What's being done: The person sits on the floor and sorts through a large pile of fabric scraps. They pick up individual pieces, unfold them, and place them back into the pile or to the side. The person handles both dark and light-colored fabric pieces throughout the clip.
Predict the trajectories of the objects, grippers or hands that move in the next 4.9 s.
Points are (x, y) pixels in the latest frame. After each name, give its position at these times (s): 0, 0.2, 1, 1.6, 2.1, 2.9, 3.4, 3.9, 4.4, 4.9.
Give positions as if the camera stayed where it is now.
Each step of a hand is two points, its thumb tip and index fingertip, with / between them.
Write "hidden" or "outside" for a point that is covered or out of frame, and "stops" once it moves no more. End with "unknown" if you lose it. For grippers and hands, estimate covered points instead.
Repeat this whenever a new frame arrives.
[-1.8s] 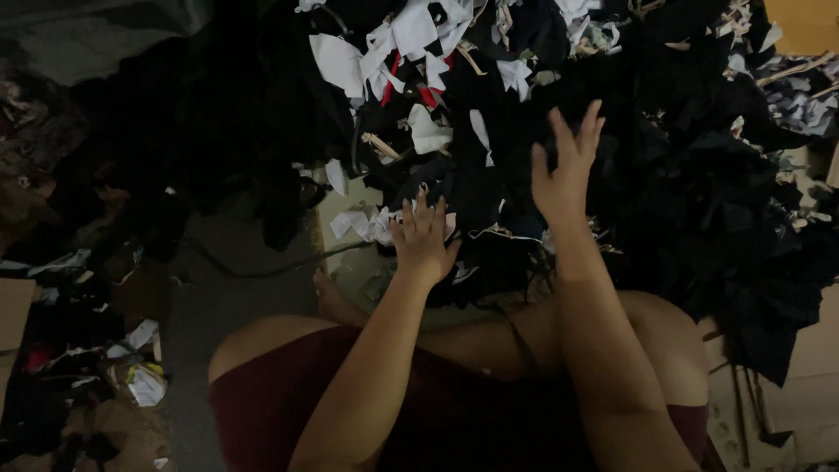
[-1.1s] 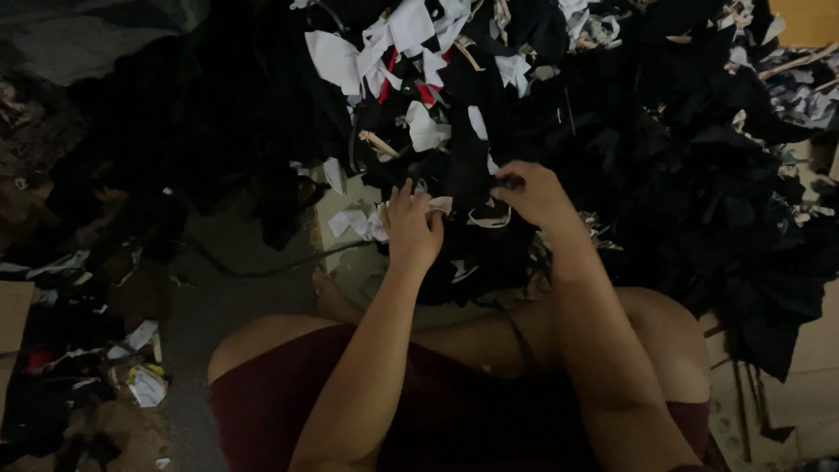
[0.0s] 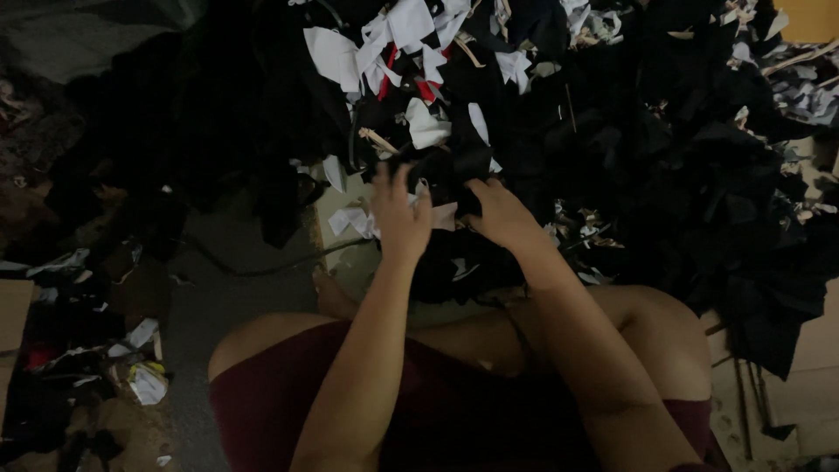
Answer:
grey fabric scrap: hidden hidden hidden (365, 124) (394, 159) (427, 191) (425, 183) (401, 168) (427, 170) (438, 179)
black fabric scrap: (452, 178) (450, 178) (455, 181) (451, 182) (449, 195) (464, 190) (471, 184) (450, 208) (456, 226) (456, 226)
left hand: (422, 189)/(401, 161) (410, 181)/(387, 163) (443, 186)/(431, 170) (421, 178)/(428, 173) (416, 187)/(426, 189) (427, 190)/(436, 164) (436, 183)/(435, 175) (391, 173)/(382, 202) (384, 168)/(408, 169) (400, 167)/(404, 170)
right hand: (467, 218)/(468, 185) (467, 217)/(465, 185) (469, 217)/(470, 182) (467, 213)/(473, 182) (438, 198)/(441, 181) (461, 234)/(487, 194) (469, 183)/(477, 163) (465, 223)/(468, 186) (454, 185)/(459, 155) (477, 180)/(483, 179)

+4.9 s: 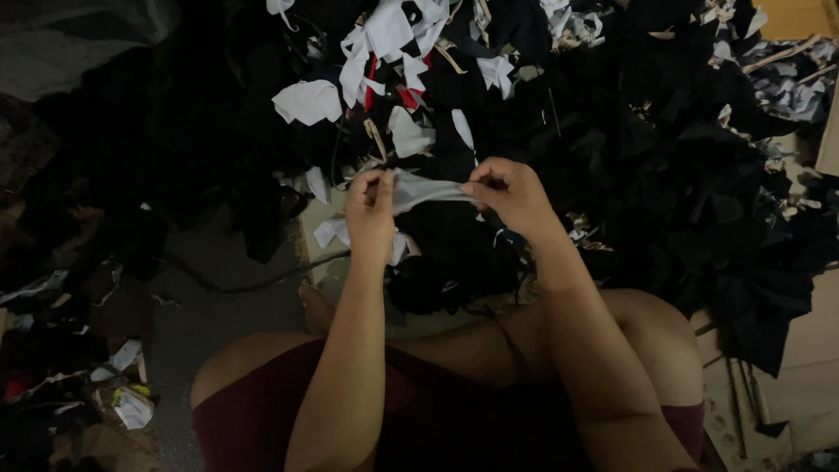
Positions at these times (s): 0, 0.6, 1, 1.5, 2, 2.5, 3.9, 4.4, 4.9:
grey fabric scrap: (425, 191) (445, 222) (446, 221) (470, 228) stops
long black fabric scrap: hidden hidden hidden hidden hidden hidden (454, 181) (498, 126) (468, 190)
left hand: (387, 177)/(390, 180) (435, 222)/(424, 206) (422, 199)/(421, 199) (433, 209)/(424, 185) (442, 221)/(436, 196) (442, 220)/(433, 198) (446, 220)/(427, 198) (414, 179)/(402, 190) (444, 219)/(440, 200)
right hand: (465, 188)/(471, 187) (453, 200)/(464, 162) (456, 202)/(463, 187) (443, 188)/(441, 166) (439, 184)/(437, 167) (436, 185)/(434, 168) (469, 158)/(479, 158) (514, 154)/(533, 130) (477, 168)/(493, 137)

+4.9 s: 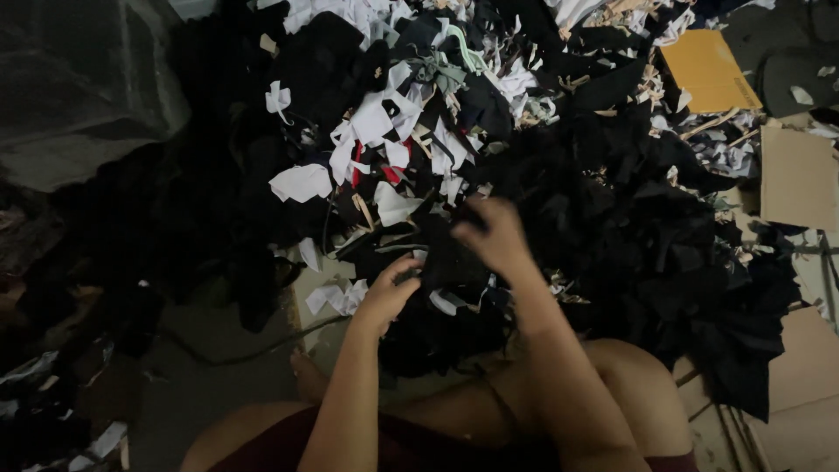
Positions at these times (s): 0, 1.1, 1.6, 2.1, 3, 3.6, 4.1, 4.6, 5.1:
long black fabric scrap: (446, 252) (460, 225) (461, 255) (436, 268) (387, 262) hidden hidden hidden hidden
small ragged white fabric scrap: hidden hidden (423, 253) (425, 256) (428, 262) (426, 260) (422, 265) (406, 253) (409, 262)
left hand: (424, 280)/(421, 262) (377, 240)/(386, 233) (416, 273)/(415, 232) (420, 274)/(406, 233) (391, 251)/(376, 240) (403, 254)/(404, 257) (422, 263)/(419, 263) (406, 250)/(402, 258) (406, 250)/(401, 262)
right hand: (453, 231)/(466, 203) (516, 193)/(537, 193) (481, 254)/(493, 243) (435, 262)/(428, 241) (433, 271)/(436, 270) (437, 254)/(440, 255) (421, 261)/(423, 261) (468, 246)/(476, 241) (413, 260)/(415, 261)

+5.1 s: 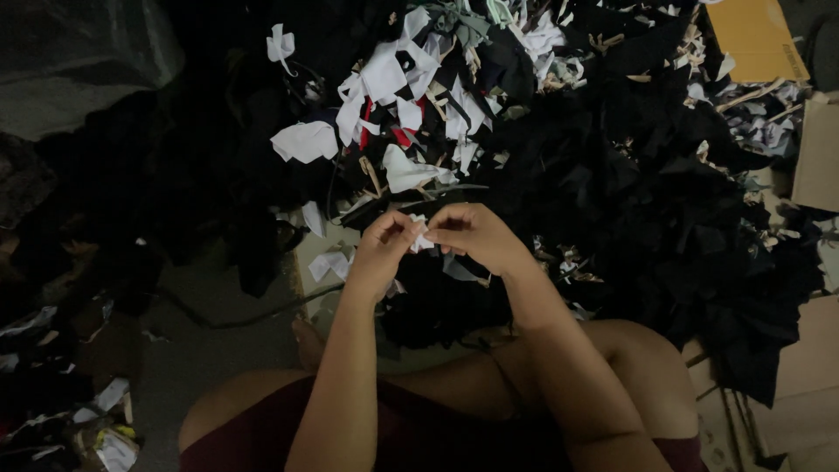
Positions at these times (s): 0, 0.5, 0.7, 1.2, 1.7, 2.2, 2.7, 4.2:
left hand: (419, 223)/(413, 235) (418, 227)/(412, 220) (425, 228)/(425, 225) (420, 228)/(420, 223) (401, 213)/(401, 216) (420, 222)/(423, 240) (404, 224)/(413, 237) (407, 220)/(410, 215)
right hand: (426, 234)/(427, 235) (431, 231)/(440, 220) (432, 230)/(441, 216) (432, 221)/(443, 216) (432, 224)/(434, 226) (423, 232)/(431, 235) (442, 219)/(444, 227) (429, 232)/(435, 236)

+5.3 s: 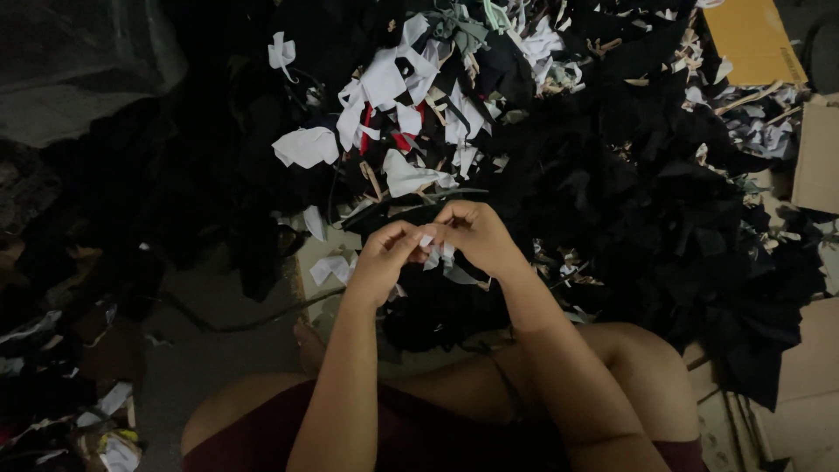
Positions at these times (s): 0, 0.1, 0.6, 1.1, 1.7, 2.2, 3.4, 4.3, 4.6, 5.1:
small ragged white fabric scrap: (434, 246) (433, 244) (439, 232) (438, 229) (428, 245) (441, 244) (439, 256) (461, 258) stops
left hand: (421, 228)/(426, 239) (418, 229)/(419, 242) (425, 230)/(424, 217) (377, 209)/(387, 237) (416, 238)/(402, 237) (422, 264)/(408, 254) (416, 272)/(408, 256) (431, 314)/(415, 233) (419, 311)/(419, 239) (446, 261)/(435, 218)
right hand: (423, 228)/(435, 236) (427, 226)/(431, 237) (447, 203)/(445, 225) (471, 193)/(461, 212) (436, 259)/(445, 242) (461, 230)/(456, 222) (454, 258)/(463, 227) (452, 315)/(440, 225) (447, 292)/(432, 233) (471, 254)/(475, 220)

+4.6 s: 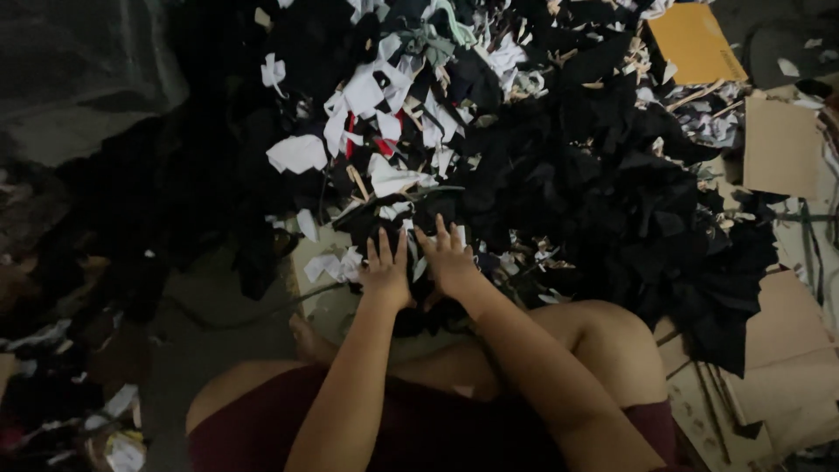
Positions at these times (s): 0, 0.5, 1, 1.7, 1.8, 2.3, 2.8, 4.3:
wide black fabric strip: hidden hidden (493, 219) (559, 191) (586, 183) (593, 184) (412, 228) (405, 223)
left hand: (407, 299)/(402, 232) (426, 247)/(414, 209) (454, 255)/(430, 216) (570, 208)/(547, 157) (572, 185)/(573, 169) (554, 201)/(543, 188) (360, 247)/(347, 246) (344, 240)/(336, 225)
right hand: (431, 279)/(414, 226) (452, 244)/(454, 214) (500, 241)/(512, 231) (572, 177)/(574, 170) (600, 165)/(602, 159) (636, 164)/(637, 161) (457, 203)/(461, 180) (472, 197)/(460, 189)

